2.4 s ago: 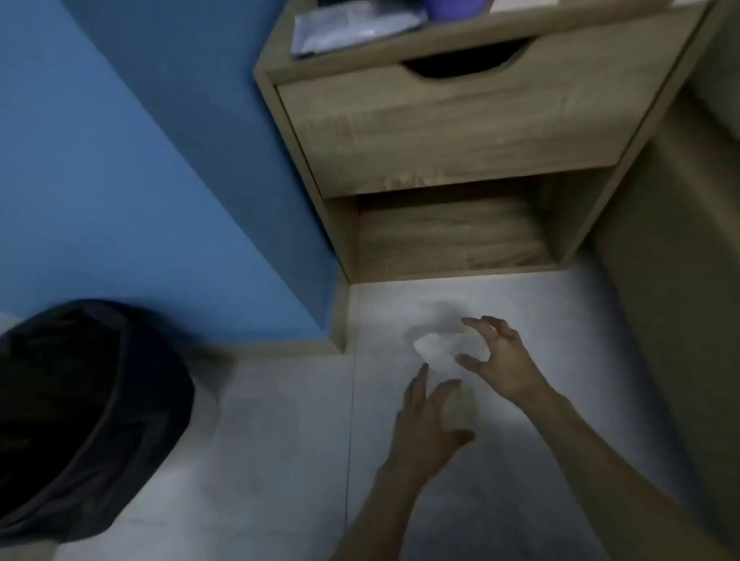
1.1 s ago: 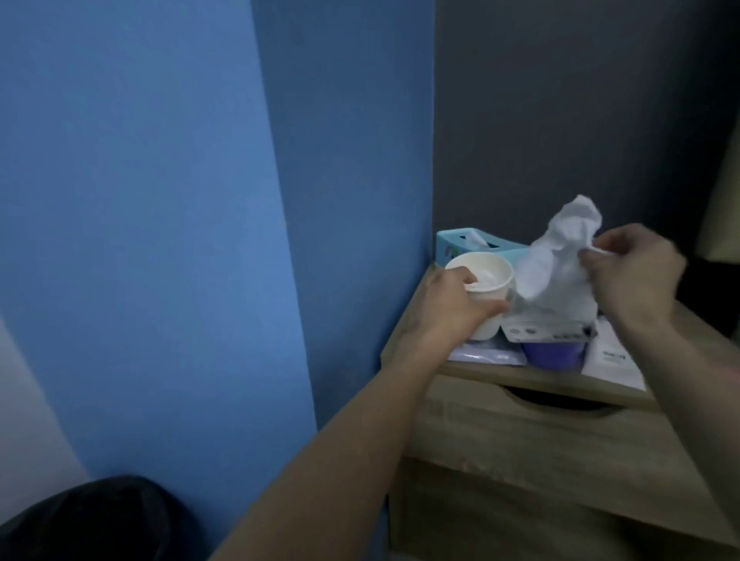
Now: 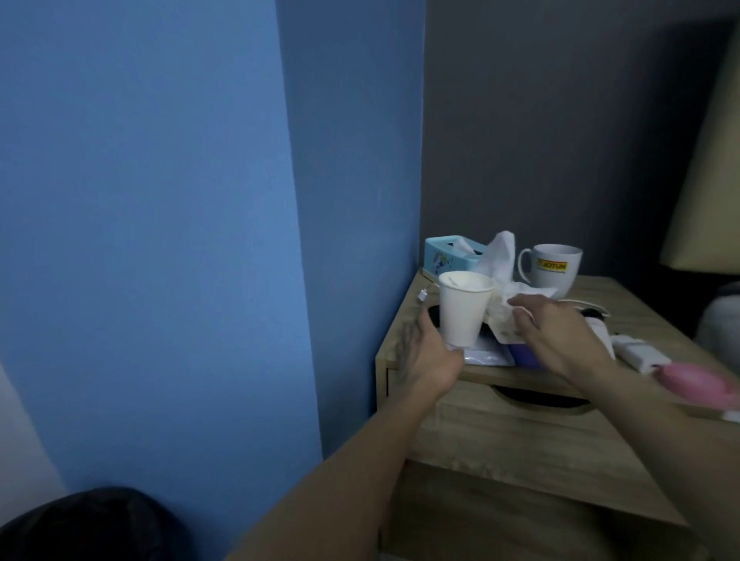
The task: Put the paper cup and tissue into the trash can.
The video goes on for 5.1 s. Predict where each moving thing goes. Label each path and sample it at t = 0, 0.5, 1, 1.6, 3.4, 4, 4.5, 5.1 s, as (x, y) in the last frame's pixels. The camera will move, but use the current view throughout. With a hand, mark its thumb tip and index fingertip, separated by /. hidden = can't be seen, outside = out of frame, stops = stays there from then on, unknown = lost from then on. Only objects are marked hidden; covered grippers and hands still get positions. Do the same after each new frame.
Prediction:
crumpled white tissue: (506, 278) (528, 276) (528, 276) (528, 276) (528, 276) (528, 276) (528, 276) (530, 265)
trash can with black liner: (98, 530) (98, 530) (98, 530) (98, 530) outside outside outside outside
left hand: (460, 350)/(422, 303) outside unknown
right hand: (517, 310)/(509, 311) outside unknown

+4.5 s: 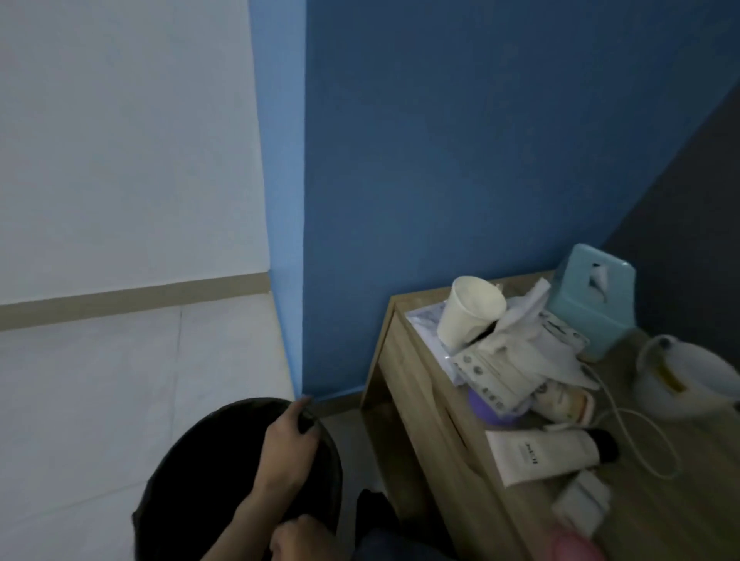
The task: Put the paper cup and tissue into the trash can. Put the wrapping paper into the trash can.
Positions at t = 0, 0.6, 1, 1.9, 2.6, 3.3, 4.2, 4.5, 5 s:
white paper cup: (469, 312) (473, 308) (471, 302) (275, 340) (252, 540) hidden hidden hidden hidden
crumpled white tissue: (534, 338) (519, 327) (517, 328) (363, 318) (288, 491) (272, 485) stops
trash can with black liner: (237, 486) (250, 497) stops
scissors packaging card: (505, 370) (505, 370) (505, 370) (505, 370) (514, 364) (522, 359) (511, 349) (464, 355) (275, 436)
left hand: (313, 425)/(314, 393) (494, 314)/(489, 274) (501, 319)/(486, 304) (299, 366)/(271, 359) (238, 497)/(228, 467) (454, 357)/(451, 364) (448, 328)/(463, 352) (453, 325)/(465, 344) (244, 445)/(254, 433)

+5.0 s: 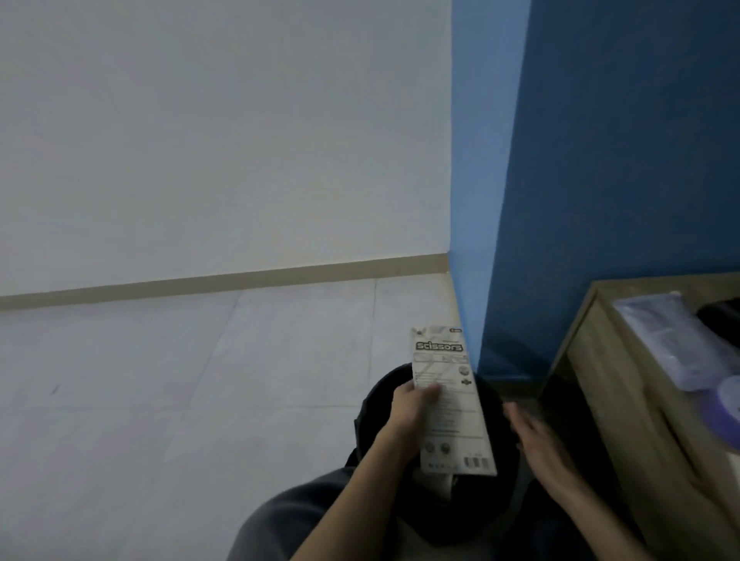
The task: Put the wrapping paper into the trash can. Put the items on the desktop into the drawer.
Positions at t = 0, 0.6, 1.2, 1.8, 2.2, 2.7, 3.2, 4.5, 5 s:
trash can with black liner: (437, 451) (437, 451) (425, 425) (417, 348) (413, 304) (407, 310) stops
scissors packaging card: (451, 400) (431, 463) (409, 322) stops
wooden drawer: (653, 445) (653, 445) (653, 445) (653, 445) (653, 445) (653, 445) (649, 453) (660, 498) (620, 492)
left hand: (434, 394)/(441, 387) (416, 449)/(416, 455) (389, 464)/(359, 450) (386, 372)/(388, 370) (382, 333)/(395, 333) (549, 378)/(564, 370) (676, 460)/(680, 466) (682, 475)/(663, 455) (589, 474)/(573, 460)
right hand: (503, 407)/(490, 410) (487, 440)/(489, 447) (475, 453)/(450, 458) (461, 368)/(441, 372) (461, 337)/(435, 340) (698, 354)/(638, 338) outside outside (730, 527)/outside

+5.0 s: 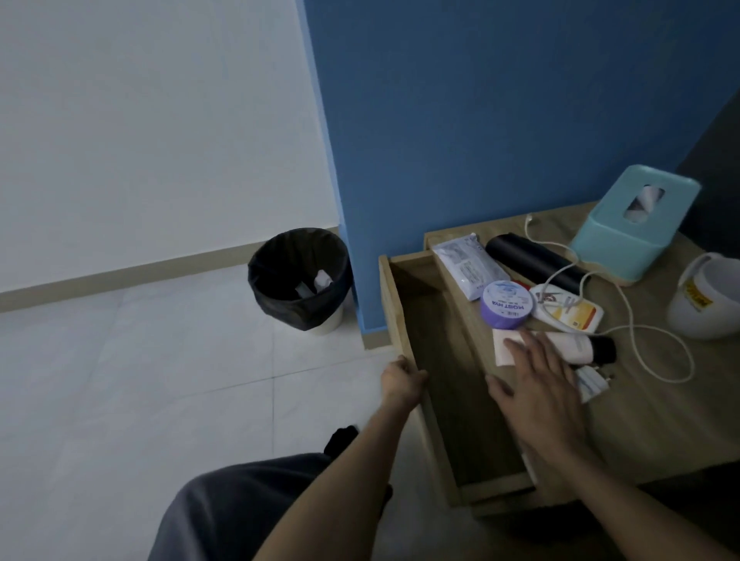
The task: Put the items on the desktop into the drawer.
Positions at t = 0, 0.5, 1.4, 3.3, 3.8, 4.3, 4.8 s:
wooden drawer: (445, 382) (431, 385) (406, 363) stops
white tube with black cap: (557, 348) (557, 348) (559, 347) (393, 427) stops
white charger plug: (591, 383) (591, 383) (577, 385) (429, 441) (425, 442) stops
round pink container: (550, 422) (550, 422) (550, 422) (550, 422) (550, 422) (568, 421) (520, 390)
left hand: (421, 373)/(414, 368) (372, 384)/(361, 372) (531, 341)/(525, 309) (424, 439)/(381, 437) (424, 409)/(399, 378) (589, 438)/(571, 386) (529, 396)/(517, 358)
right hand: (491, 380)/(511, 344) (491, 378)/(512, 347) (601, 356)/(623, 344) (425, 438)/(426, 420) (434, 410)/(426, 389) (569, 331)/(564, 305) (482, 312)/(505, 297)

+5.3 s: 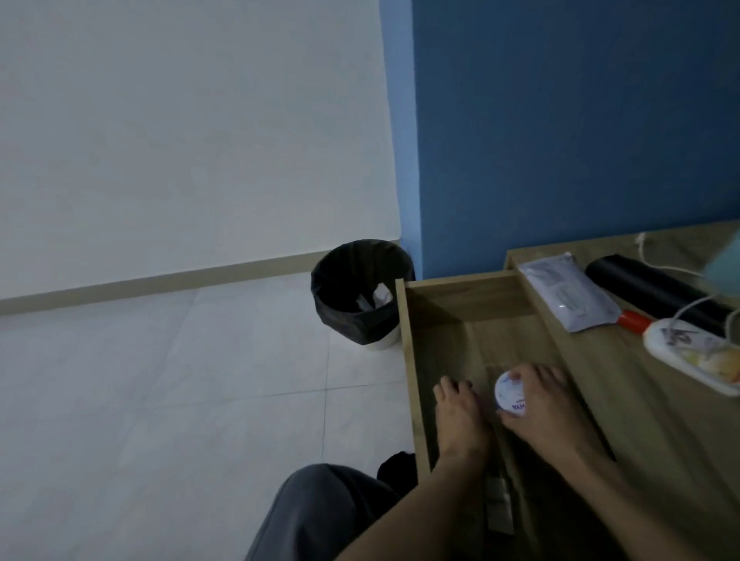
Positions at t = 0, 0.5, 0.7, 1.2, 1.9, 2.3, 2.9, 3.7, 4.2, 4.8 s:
round purple jar: (513, 393) (490, 406) (498, 397) (499, 401) stops
pack of wet wipes: (569, 291) (569, 291) (569, 291) (571, 289) (518, 313) (461, 341) (440, 348) stops
white glue bottle with red cap: (691, 350) (691, 350) (691, 350) (708, 351) (589, 327) (509, 336) (481, 362) stops
long black case: (659, 294) (659, 294) (659, 294) (659, 294) (659, 294) (659, 294) (659, 294) (652, 295) (643, 308) (612, 317)
left hand: (488, 416)/(473, 383) (483, 411)/(459, 378) (502, 387)/(481, 348) (582, 300)/(536, 290) (517, 332)/(507, 330) (455, 356)/(450, 352) (438, 354)/(423, 342) (623, 304)/(657, 268) (654, 317)/(668, 284) (630, 337)/(596, 300)
right hand: (498, 409)/(509, 373) (486, 431)/(488, 392) (503, 392)/(506, 361) (651, 360)/(637, 328) (572, 324)/(575, 302) (491, 297)/(499, 289) (478, 335)/(481, 329) (731, 372)/outside (695, 359)/(730, 320) (646, 344)/(673, 328)

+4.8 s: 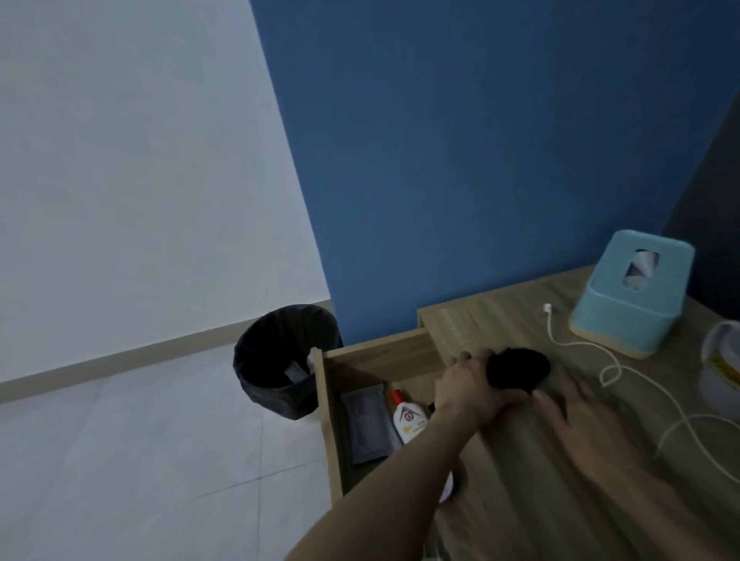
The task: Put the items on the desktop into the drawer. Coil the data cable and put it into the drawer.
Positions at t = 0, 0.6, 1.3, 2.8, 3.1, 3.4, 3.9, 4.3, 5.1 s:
long black case: (506, 372) (422, 409) (403, 551) outside outside outside outside outside hidden
white data cable: (642, 382) (642, 382) (642, 382) (642, 382) (642, 382) (642, 382) (642, 382) (575, 377) outside
left hand: (525, 389)/(496, 353) (395, 379)/(427, 389) (368, 434)/(390, 447) (499, 444)/(486, 401) (493, 442)/(489, 397) (496, 447)/(493, 399) (395, 462)/(359, 427) (434, 388)/(421, 341) unknown
right hand: (541, 393)/(562, 372) (409, 410)/(419, 396) (413, 546)/(419, 528) (536, 473)/(543, 444) (540, 466)/(544, 435) (546, 462)/(546, 431) (561, 470)/(566, 444) (604, 397)/(588, 383) unknown

